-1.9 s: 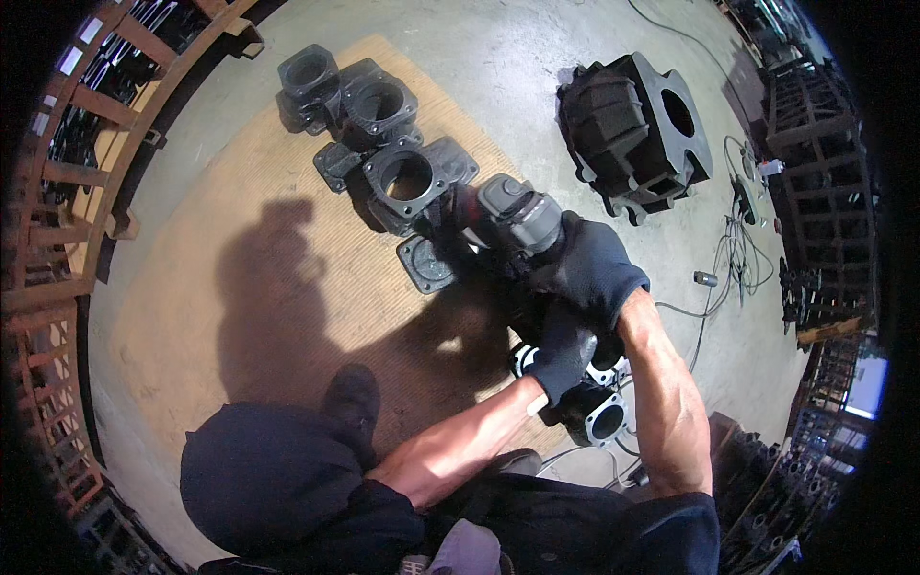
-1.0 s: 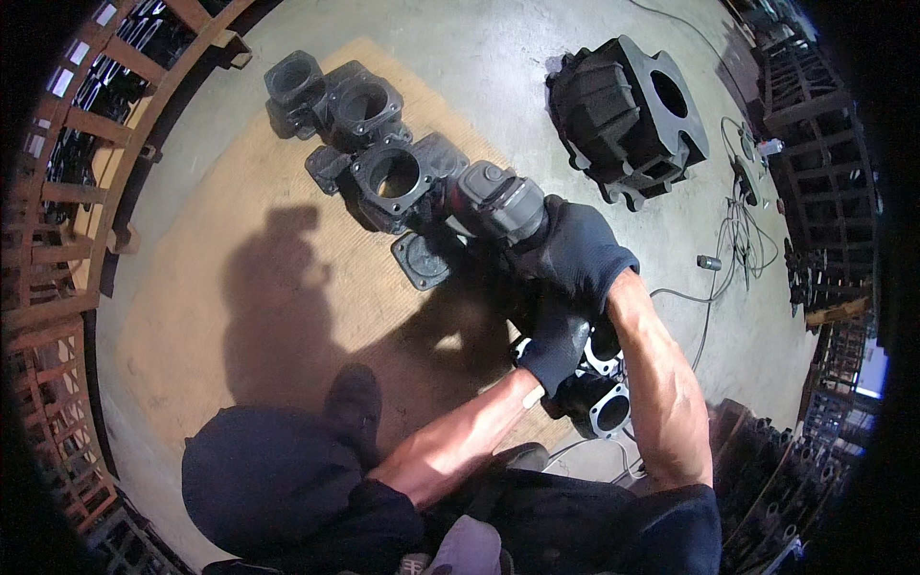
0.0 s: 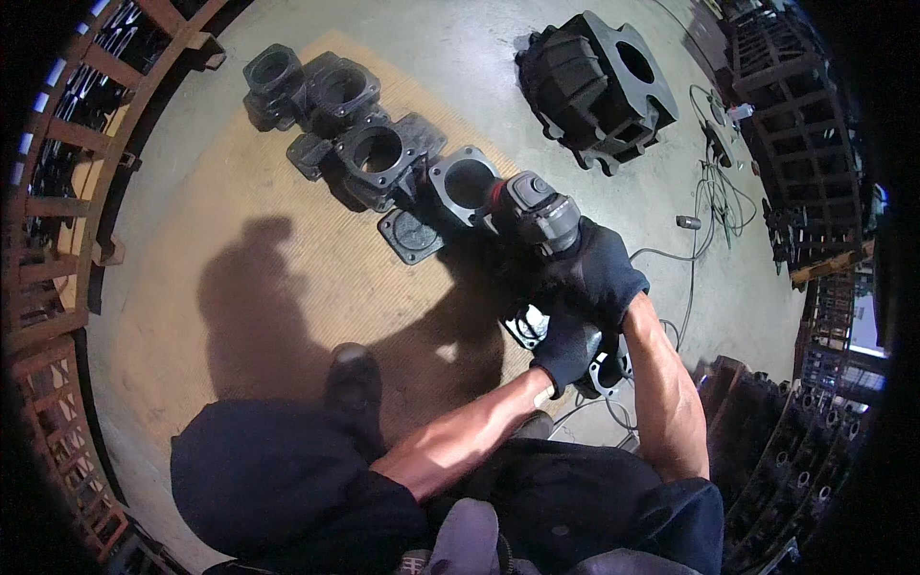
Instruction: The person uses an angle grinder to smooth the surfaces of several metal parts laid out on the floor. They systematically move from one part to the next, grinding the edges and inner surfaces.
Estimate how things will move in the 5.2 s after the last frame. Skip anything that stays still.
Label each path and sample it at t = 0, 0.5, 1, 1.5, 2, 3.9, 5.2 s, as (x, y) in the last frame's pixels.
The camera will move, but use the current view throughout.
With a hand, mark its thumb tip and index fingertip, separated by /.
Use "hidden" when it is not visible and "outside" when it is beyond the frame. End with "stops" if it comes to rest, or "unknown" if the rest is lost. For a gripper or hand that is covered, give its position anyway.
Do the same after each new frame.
grey angle grinder with red attachment: (549, 223) (584, 229) (584, 236) (551, 238) (557, 237) (591, 198) (505, 183)
left hand: (602, 318)/(599, 307) (652, 323)/(658, 305) (632, 333)/(633, 321) (623, 323)/(623, 307) (620, 323)/(621, 306) (647, 295)/(644, 283) (598, 262)/(600, 251)
right hand: (546, 272)/(561, 241) (580, 281)/(586, 244) (583, 285)/(597, 253) (569, 282)/(571, 239) (572, 273)/(579, 238) (598, 241)/(600, 214) (509, 213)/(517, 180)

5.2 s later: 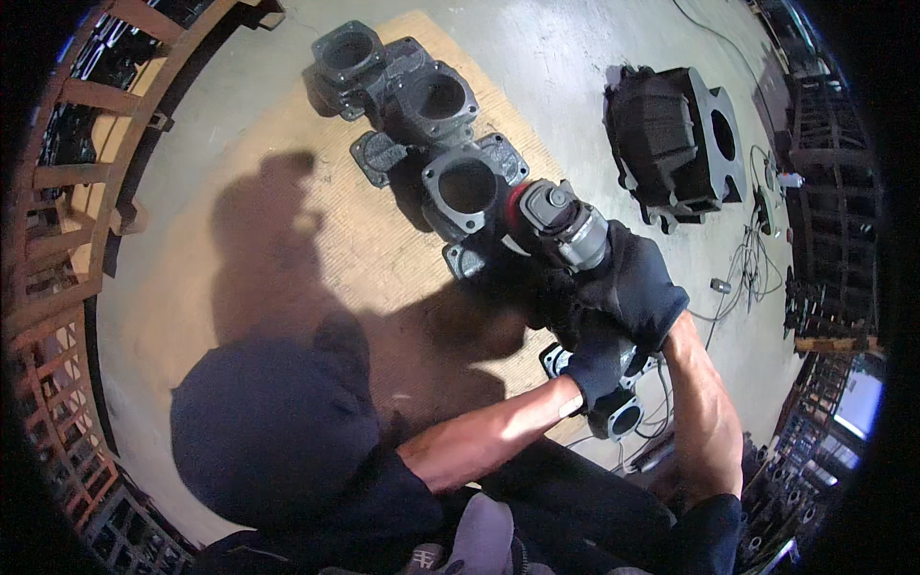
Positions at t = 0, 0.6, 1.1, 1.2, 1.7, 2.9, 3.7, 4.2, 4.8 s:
grey angle grinder with red attachment: (574, 236) (560, 257) (557, 243) (548, 242) (541, 246) (517, 222) (504, 208) (521, 232) (537, 181)
left hand: (638, 327)/(639, 312) (628, 345)/(626, 326) (632, 329)/(629, 310) (627, 335)/(623, 317) (624, 339)/(619, 309) (601, 318)/(593, 293) (603, 324)/(604, 292) (612, 333)/(603, 303) (612, 280)/(618, 265)
right hand: (580, 283)/(592, 246) (553, 312)/(575, 267) (560, 297)/(572, 251) (554, 296)/(567, 250) (546, 303)/(558, 248) (519, 269)/(530, 225) (518, 264)/(529, 216) (527, 282)/(538, 233) (541, 233)/(553, 188)

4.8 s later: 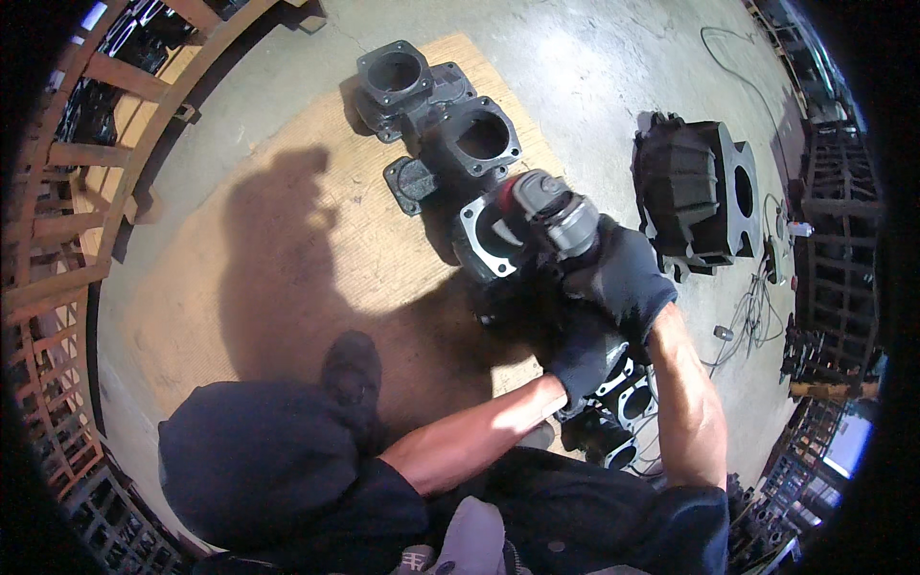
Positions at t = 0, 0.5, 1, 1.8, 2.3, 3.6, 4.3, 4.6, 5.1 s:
grey angle grinder with red attachment: (566, 226) (557, 223) (556, 218) (580, 247) (584, 274) (557, 313) (554, 303) (610, 281) (585, 258)
left hand: (626, 328)/(633, 312) (626, 323)/(629, 303) (617, 316)/(623, 299) (626, 360)/(629, 342) (632, 372)/(632, 349) (619, 403)/(615, 382) (614, 397)/(613, 380) (634, 386)/(636, 370) (621, 364)/(619, 349)
right hand: (568, 281)/(582, 235) (567, 277)/(582, 234) (563, 271)/(580, 231) (578, 303)/(595, 261) (581, 321)/(600, 284) (560, 362)/(578, 317) (562, 357)/(580, 309) (598, 326)/(616, 297) (588, 307)/(605, 269)

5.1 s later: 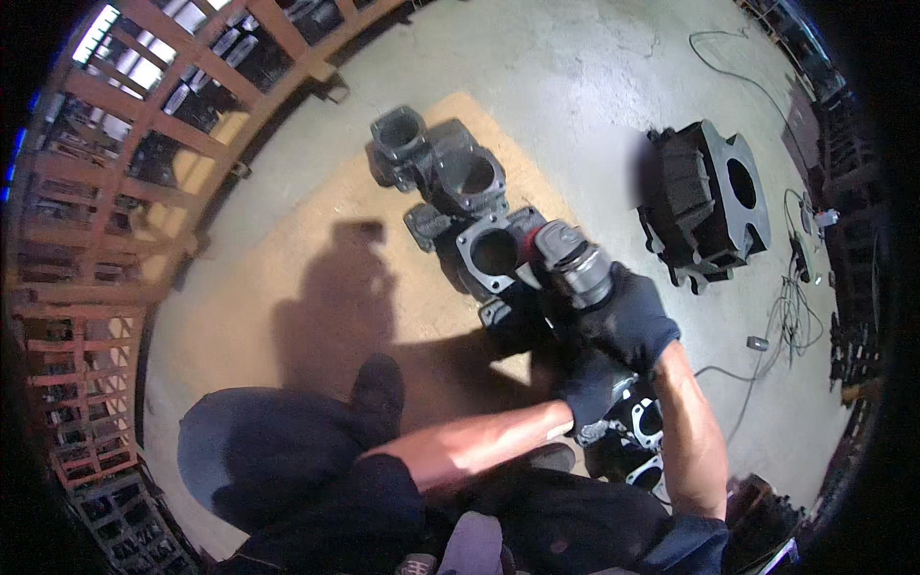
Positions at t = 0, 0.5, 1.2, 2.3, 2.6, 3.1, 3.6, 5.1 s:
grey angle grinder with red attachment: (581, 273) (664, 156) (568, 235) (532, 228) (521, 213) (518, 224) (528, 214) (531, 167)
left hand: (633, 377)/(633, 363) (690, 322)/(691, 276) (621, 346)/(630, 337) (592, 329)/(603, 324) (589, 319)/(598, 314) (581, 312)/(593, 307) (595, 316)/(605, 314) (590, 268)/(602, 258)
right hand: (578, 313)/(596, 279) (646, 219)/(652, 181) (556, 266)/(578, 230) (522, 261)/(542, 224) (515, 244)/(530, 209) (511, 254)/(527, 216) (527, 241)/(541, 208) (526, 200)/(537, 174)

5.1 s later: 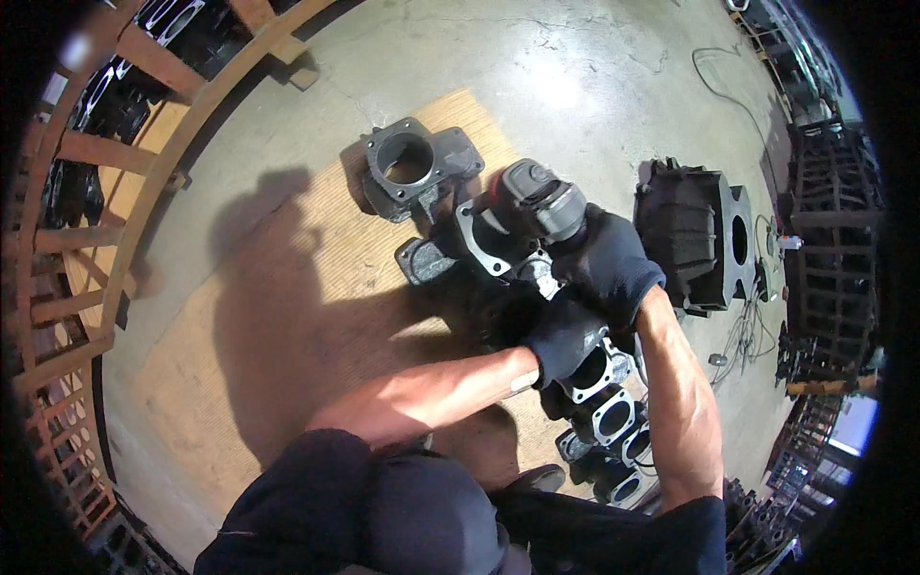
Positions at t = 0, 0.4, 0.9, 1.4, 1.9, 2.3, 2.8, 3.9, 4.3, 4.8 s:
grey angle grinder with red attachment: (555, 211) (540, 213) (544, 204) (567, 254) (547, 224) (578, 273) (566, 229) (535, 308) (556, 300) (570, 285)
left hand: (600, 323)/(611, 311) (588, 330)/(597, 315) (593, 328)/(604, 312) (607, 362)/(617, 345) (595, 340)/(600, 329) (608, 381)/(613, 372) (598, 345)/(602, 337) (575, 412)/(576, 402) (587, 409)/(596, 396) (589, 400)/(598, 388)
right hand: (560, 266)/(567, 228) (550, 266)/(557, 228) (556, 258)/(565, 227) (574, 305)/(587, 268) (560, 274)/(568, 241) (570, 314)/(588, 283) (571, 276)/(578, 250) (539, 365)/(558, 320) (548, 351)/(568, 313) (555, 337)/(575, 302)

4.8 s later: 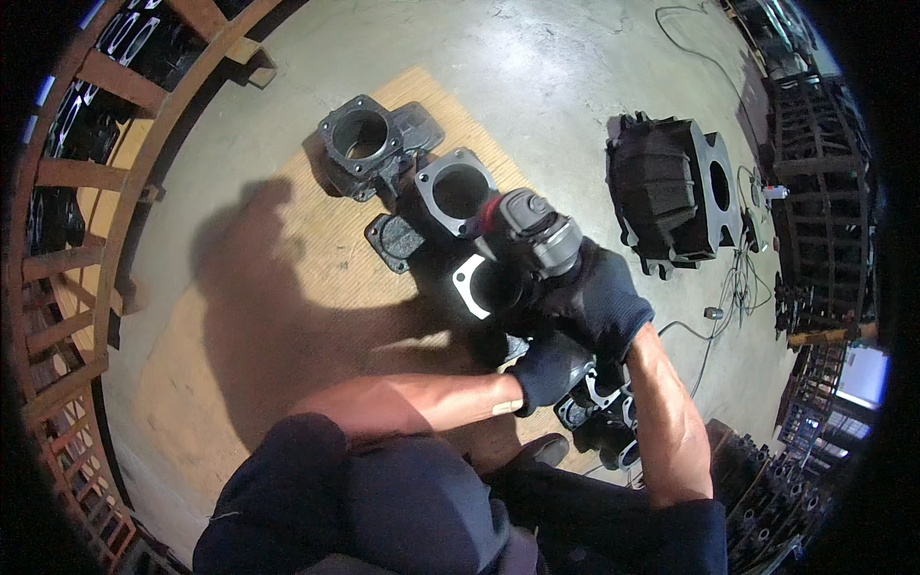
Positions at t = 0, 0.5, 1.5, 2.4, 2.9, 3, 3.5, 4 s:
grey angle grinder with red attachment: (549, 244) (507, 275) (529, 193) (457, 164) (448, 149) (419, 151) (390, 134) (408, 165)
left hand: (583, 363)/(591, 350) (566, 379)/(577, 363) (598, 312)/(606, 305) (554, 282)/(568, 277) (552, 252)/(563, 236) (537, 250)/(547, 235) (482, 219)/(495, 219) (515, 240)/(529, 236)
right hand: (535, 295)/(554, 260) (520, 328)/(536, 281) (541, 246)/(547, 206) (456, 208)/(472, 173) (469, 198)/(482, 167) (456, 199)/(470, 168) (397, 185)/(409, 157) (430, 212)/(433, 175)

